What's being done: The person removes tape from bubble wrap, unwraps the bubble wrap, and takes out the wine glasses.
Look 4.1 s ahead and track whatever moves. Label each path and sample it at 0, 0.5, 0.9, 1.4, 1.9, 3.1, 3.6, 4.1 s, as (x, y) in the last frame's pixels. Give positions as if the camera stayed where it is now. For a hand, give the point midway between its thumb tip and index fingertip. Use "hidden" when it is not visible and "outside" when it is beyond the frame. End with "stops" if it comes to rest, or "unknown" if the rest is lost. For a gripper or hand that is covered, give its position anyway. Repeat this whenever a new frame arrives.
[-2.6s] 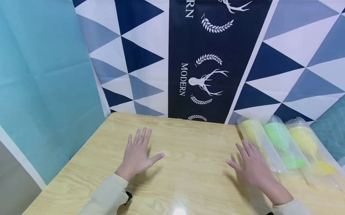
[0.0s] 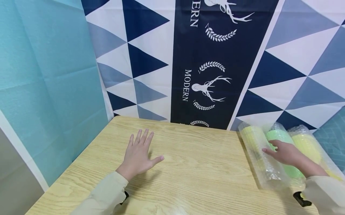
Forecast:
yellow plastic wine glass: (257, 145) (258, 146) (258, 146) (254, 147) (248, 146) (230, 147) (224, 147) (217, 147)
clear bubble wrap sheet: (262, 157) (263, 158) (263, 158) (260, 159) (254, 159) (234, 159) (228, 160) (221, 160)
left hand: (163, 144) (164, 142) (162, 138) (163, 139) (167, 142) (165, 134) (171, 131) (185, 128)
right hand: (272, 144) (272, 148) (272, 148) (270, 150) (266, 152) (246, 153) (240, 154) (233, 154)

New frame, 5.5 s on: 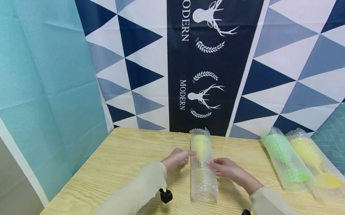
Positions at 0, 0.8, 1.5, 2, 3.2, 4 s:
yellow plastic wine glass: (202, 153) (197, 154) (193, 155) (191, 156) (195, 155) (199, 156)
clear bubble wrap sheet: (203, 167) (199, 167) (194, 169) (192, 170) (198, 171) (202, 172)
left hand: (198, 154) (200, 161) (195, 163) (192, 163) (198, 163) (201, 162)
right hand: (216, 163) (212, 164) (210, 163) (206, 162) (212, 151) (207, 145)

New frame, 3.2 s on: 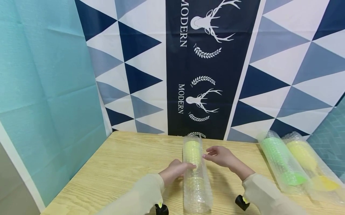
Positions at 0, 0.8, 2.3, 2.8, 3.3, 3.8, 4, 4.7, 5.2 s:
clear bubble wrap sheet: (196, 174) (200, 175) (201, 174) (201, 174) (201, 175) (200, 175) (200, 174) (203, 174) (208, 175)
strip of clear tape: hidden hidden hidden hidden hidden (200, 146) (200, 145) (205, 145) (222, 148)
right hand: (210, 155) (205, 149) (208, 145) (209, 146) (210, 145) (208, 146) (207, 146) (213, 146) (230, 151)

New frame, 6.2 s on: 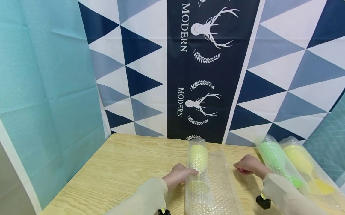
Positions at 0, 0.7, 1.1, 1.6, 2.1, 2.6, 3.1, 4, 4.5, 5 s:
right hand: (242, 168) (224, 169) (223, 176) (227, 183) (226, 198) (225, 205) stops

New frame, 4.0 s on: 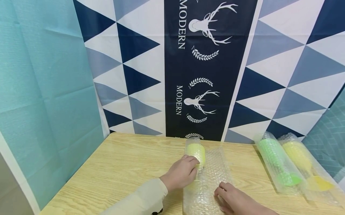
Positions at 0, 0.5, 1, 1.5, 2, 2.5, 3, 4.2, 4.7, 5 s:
clear bubble wrap sheet: (208, 178) (207, 178) (205, 178) (202, 178) (198, 179) (196, 178) stops
left hand: (203, 166) (202, 168) (198, 169) (191, 168) (175, 175) (172, 190) (172, 196) stops

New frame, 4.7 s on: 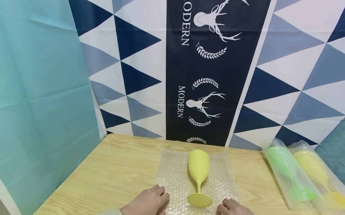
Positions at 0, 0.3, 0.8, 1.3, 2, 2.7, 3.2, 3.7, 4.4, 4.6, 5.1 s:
left hand: (171, 208) (171, 208) (171, 208) (171, 208) (171, 209) (170, 209) (169, 206) (170, 201) (186, 188) (190, 183) (200, 164)

